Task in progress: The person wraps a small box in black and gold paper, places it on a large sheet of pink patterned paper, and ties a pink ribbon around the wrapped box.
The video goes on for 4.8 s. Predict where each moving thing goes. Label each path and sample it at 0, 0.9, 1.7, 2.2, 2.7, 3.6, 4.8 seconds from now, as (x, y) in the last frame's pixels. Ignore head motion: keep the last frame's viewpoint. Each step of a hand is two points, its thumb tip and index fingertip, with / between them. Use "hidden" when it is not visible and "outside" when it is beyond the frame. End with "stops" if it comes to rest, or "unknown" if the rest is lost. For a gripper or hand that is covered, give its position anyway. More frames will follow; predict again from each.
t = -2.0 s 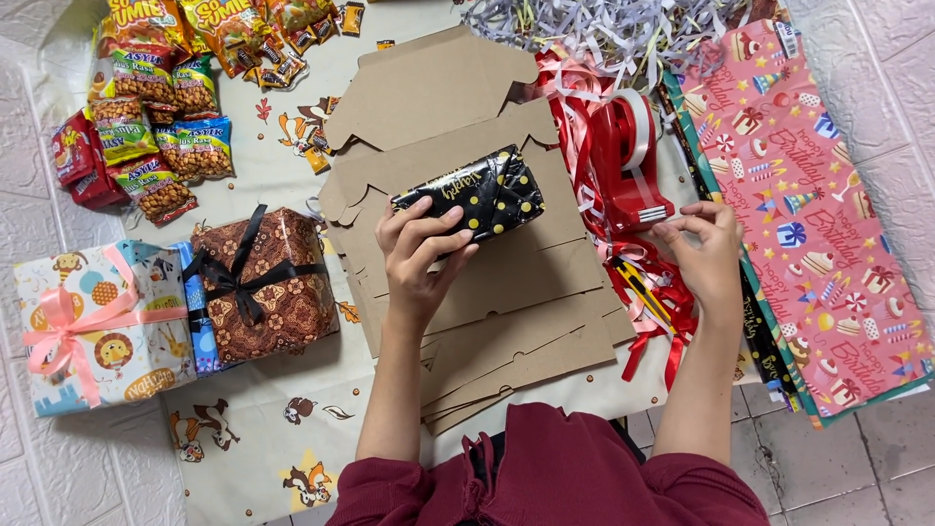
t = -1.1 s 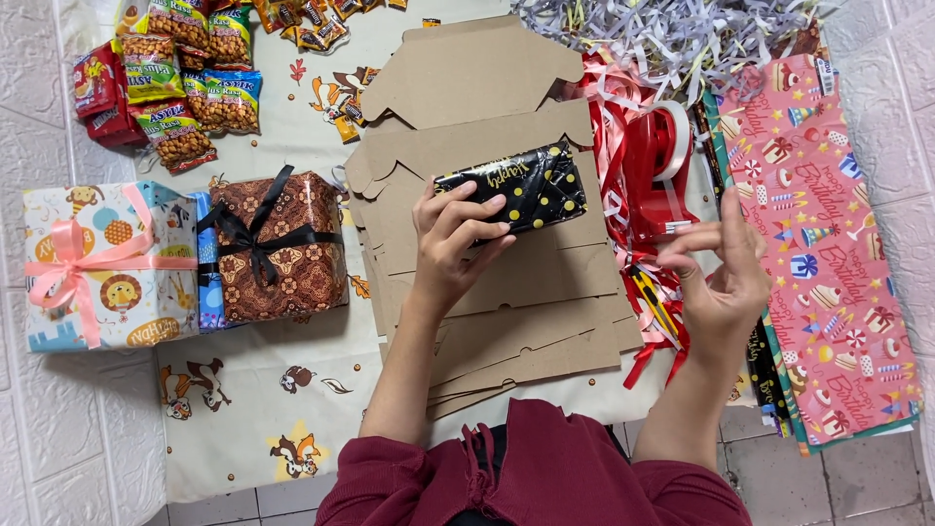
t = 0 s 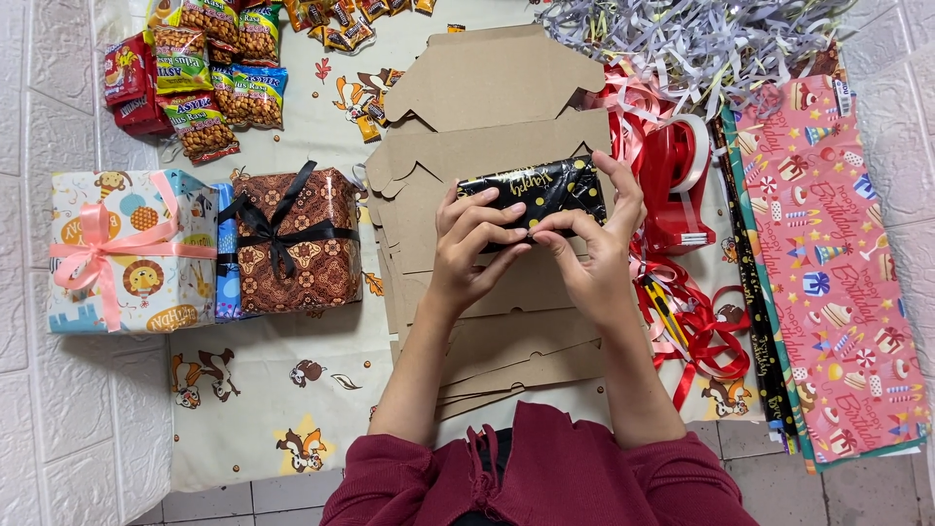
box wrapped in black and gold paper: (532, 200) (534, 201) (537, 207) (539, 204) (533, 194) (535, 283) (469, 217)
left hand: (532, 243)/(526, 234) (532, 246)/(516, 233) (536, 256)/(521, 239) (518, 246)/(521, 230) (458, 222)/(437, 166) (490, 277)/(462, 242) (393, 226)/(416, 216)
right hand: (534, 227)/(538, 225) (534, 245)/(542, 239) (533, 245)/(535, 211) (601, 259)/(633, 184) (620, 198)/(618, 144) (614, 255)/(576, 229) (528, 277)/(523, 239)

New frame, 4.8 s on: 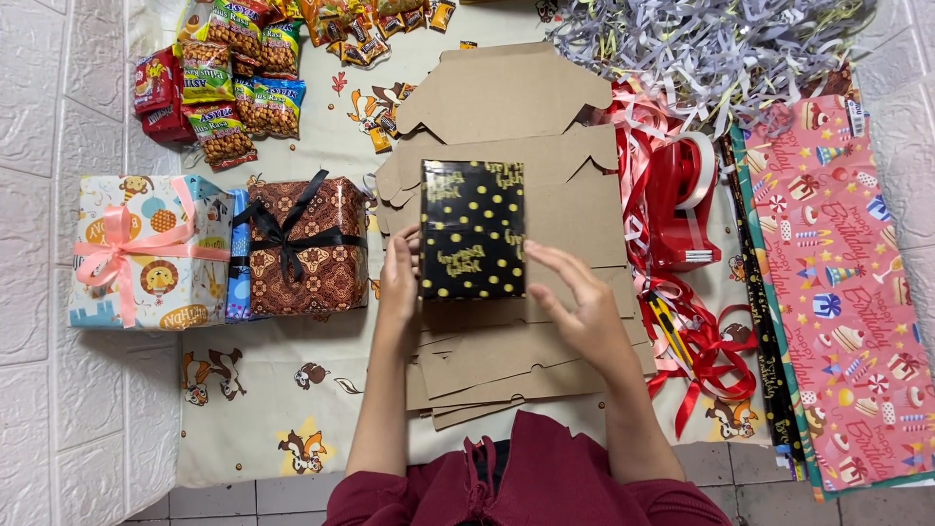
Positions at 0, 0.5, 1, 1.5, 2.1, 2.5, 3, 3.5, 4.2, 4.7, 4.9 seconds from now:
box wrapped in black and gold paper: (473, 229) (484, 224) (511, 184) (506, 183) (558, 166) (524, 179) (507, 175) (509, 177) (509, 178) (509, 178) (516, 178)
left hand: (398, 237)/(422, 228) (458, 251)/(428, 219) (491, 224)/(456, 180) (474, 229)/(450, 190) (499, 243)/(513, 223) (451, 226)/(459, 196) (459, 226)/(447, 184) (481, 233)/(453, 187) (480, 234)/(453, 188) (482, 233)/(453, 191) (478, 227)/(459, 192)
right hand: (527, 290)/(523, 253) (515, 265)/(531, 222) (536, 233)/(562, 190) (530, 233)/(558, 192) (576, 224)/(627, 180) (497, 261)/(503, 225) (537, 233)/(560, 195) (537, 232)/(564, 186) (539, 233)/(564, 188) (546, 232)/(565, 188) (537, 240)/(571, 191)

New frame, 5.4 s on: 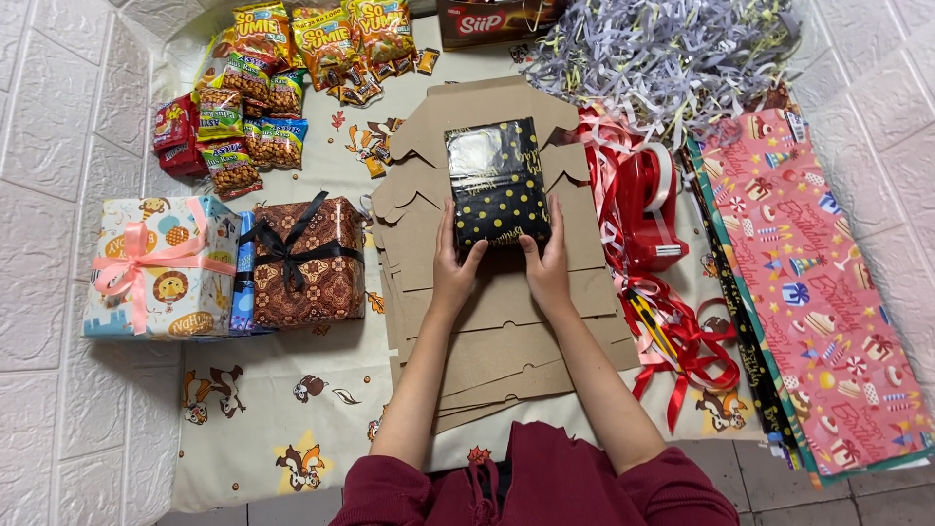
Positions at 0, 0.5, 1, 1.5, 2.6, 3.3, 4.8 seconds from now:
pink patterned wrapping paper sheet: (799, 278) (799, 278) (799, 278) (799, 278) (807, 290) (922, 288) (614, 191)
left hand: (487, 242)/(451, 203) (484, 244)/(473, 214) (483, 243)/(472, 214) (482, 244)/(457, 208) (698, 340)/(713, 341) (722, 316)/(735, 312) (468, 230)/(449, 213)
right hand: (524, 234)/(557, 198) (530, 242)/(522, 217) (482, 200)/(474, 172) (475, 240)/(469, 206) (753, 318)/(777, 300) outside (577, 219)/(581, 192)

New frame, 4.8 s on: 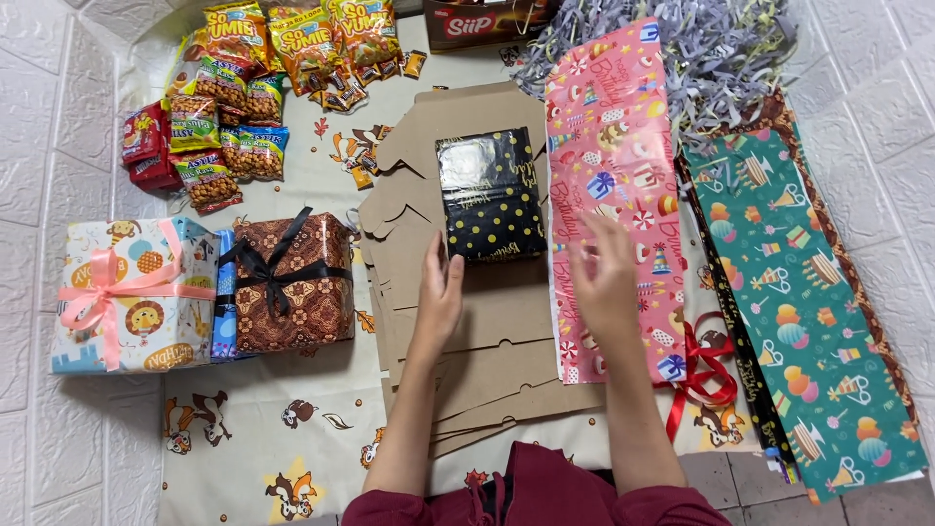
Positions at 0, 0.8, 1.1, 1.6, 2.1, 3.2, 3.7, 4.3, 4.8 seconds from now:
box wrapped in black and gold paper: (489, 196) (438, 162) (380, 140) (365, 140) stops
pink patterned wrapping paper sheet: (614, 205) (614, 205) (614, 205) (614, 205) (614, 215) (515, 252) (515, 260) (524, 254) (530, 252)
left hand: (458, 253)/(437, 232) (406, 216)/(385, 191) (350, 186)/(335, 173) (350, 190)/(349, 162) (369, 211)/(370, 184) (429, 278)/(457, 278) (485, 310)/(476, 283) (454, 298)/(451, 281) (391, 292)/(381, 272)
right hand: (572, 243)/(576, 213) (467, 212)/(487, 169) (409, 180)/(428, 143) (410, 176)/(425, 134) (661, 252)/(681, 233) (571, 286)/(598, 237) (474, 350)/(500, 285) (611, 316)/(624, 267) (667, 304)/(677, 270)

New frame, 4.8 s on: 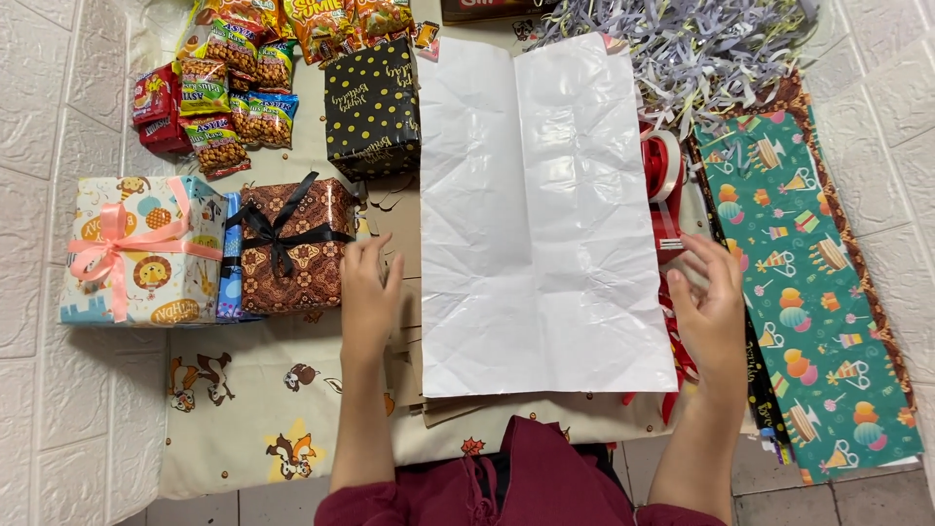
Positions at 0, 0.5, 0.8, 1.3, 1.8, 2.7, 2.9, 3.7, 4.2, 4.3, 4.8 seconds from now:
box wrapped in black and gold paper: (373, 110) (373, 110) (373, 110) (373, 110) (373, 110) (365, 36) (469, 68) (603, 153) (513, 170) (510, 182) (510, 197)
pink patterned wrapping paper sheet: (538, 219) (539, 224) (557, 240) (558, 237) (557, 236) (527, 214) (527, 214) (555, 233) (517, 214) stops
left hand: (397, 254)/(388, 235) (539, 214)/(541, 185) (554, 235)/(547, 203) (546, 237)/(541, 228) (488, 202)/(483, 203) (329, 110)/(257, 79) (433, 158)/(391, 110) (535, 254)/(514, 211) (469, 241)/(469, 205) (460, 234)/(463, 201) (462, 231)/(461, 200)
right hand: (673, 273)/(684, 239) (520, 160)/(508, 141) (499, 193)/(493, 166) (458, 191)/(471, 149) (464, 176)/(467, 140) (451, 108)/(452, 88) (534, 143)/(557, 111) (652, 212)/(665, 179) (562, 212)/(571, 181) (556, 219)/(565, 192) (552, 237)/(565, 207)

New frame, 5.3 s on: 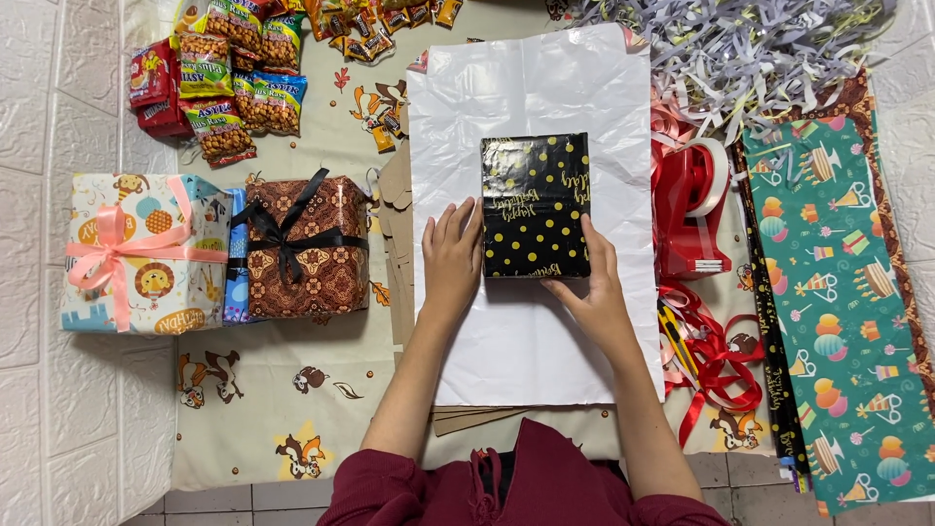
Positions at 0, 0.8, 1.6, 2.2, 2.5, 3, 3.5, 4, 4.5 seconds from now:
left hand: (476, 236)/(482, 201) (472, 236)/(470, 202) (462, 219)/(454, 183) (522, 157)/(518, 121) (519, 145)/(513, 115) (517, 142)/(517, 140) (515, 139)/(514, 133) (405, 213)/(394, 186) (419, 246)/(403, 218)
right hand: (545, 282)/(586, 215) (474, 195)/(492, 148) (495, 187)/(500, 146) (527, 154)/(535, 117) (528, 155)/(535, 116) (529, 206)/(533, 164) (515, 277)/(533, 224) (663, 291)/(660, 276) (649, 288)/(670, 256)

